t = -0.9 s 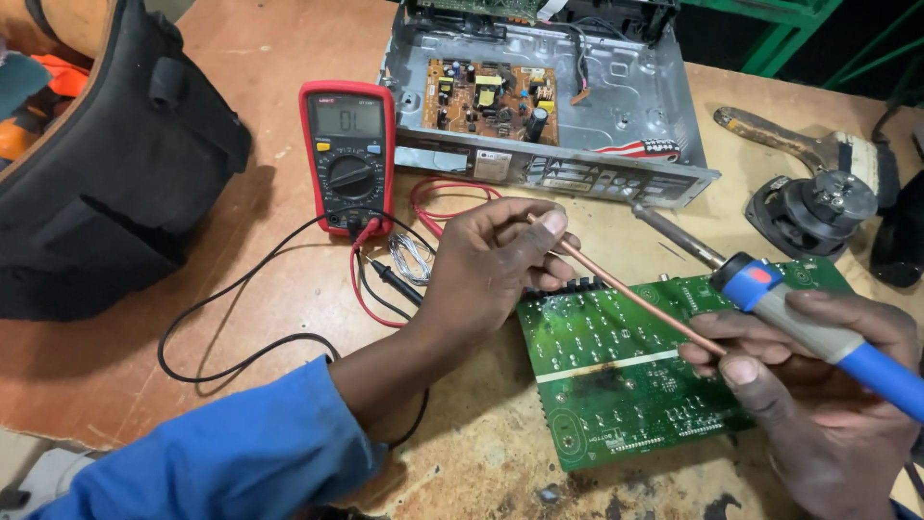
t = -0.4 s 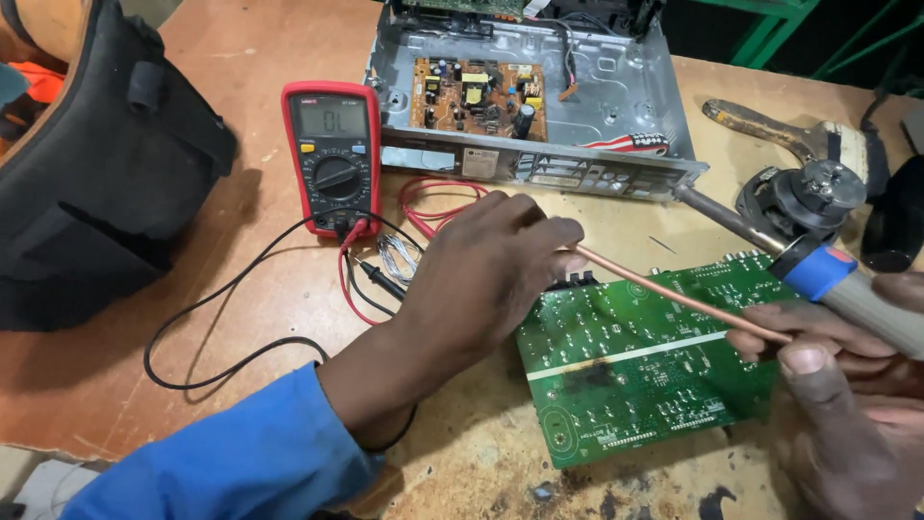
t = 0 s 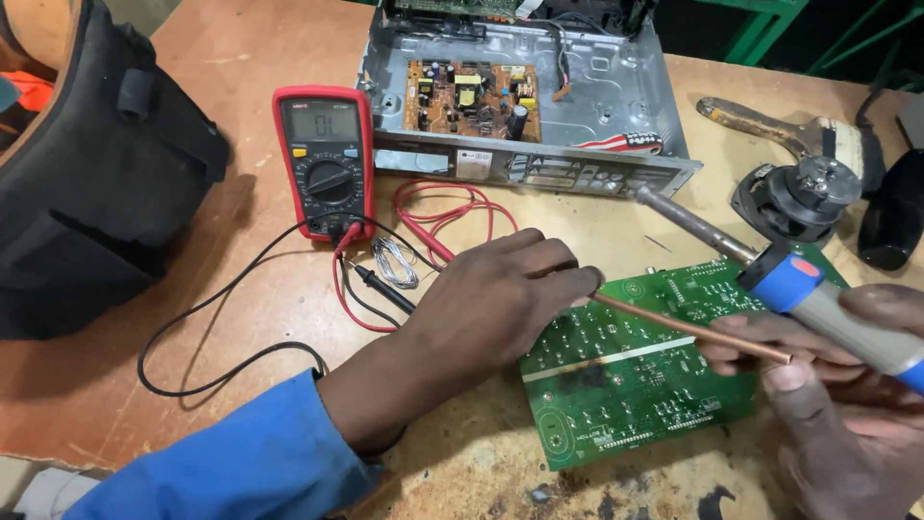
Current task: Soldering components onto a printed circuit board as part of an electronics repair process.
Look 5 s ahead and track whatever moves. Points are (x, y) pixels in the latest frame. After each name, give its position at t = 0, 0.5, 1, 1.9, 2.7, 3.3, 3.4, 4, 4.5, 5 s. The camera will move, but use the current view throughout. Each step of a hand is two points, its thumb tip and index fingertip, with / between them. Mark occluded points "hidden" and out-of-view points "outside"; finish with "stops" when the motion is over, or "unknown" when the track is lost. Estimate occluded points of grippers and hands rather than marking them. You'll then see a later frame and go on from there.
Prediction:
blue and grey soldering iron: (783, 279) (787, 265) (784, 282) (756, 284) (847, 225) (754, 272) (748, 274) (757, 295) (767, 308) (785, 338)
thin copper tube: (681, 326) (633, 423) hidden hidden hidden hidden hidden (613, 344) (609, 346) (615, 350)
green printed circuit board: (664, 354) (664, 354) (664, 354) (669, 369) (687, 356) (653, 395) (652, 389) (662, 389) stops
left hand: (576, 295)/(591, 284) (604, 356)/(608, 344) unknown
right hand: (778, 352)/(825, 290) (893, 305)/(839, 265) (785, 313)/(796, 292) (810, 254)/(793, 253) (891, 203)/(852, 221) (810, 233)/(781, 248) (806, 234)/(776, 249) (810, 253)/(789, 259) (815, 266)/(797, 274) (808, 310)/(795, 331)

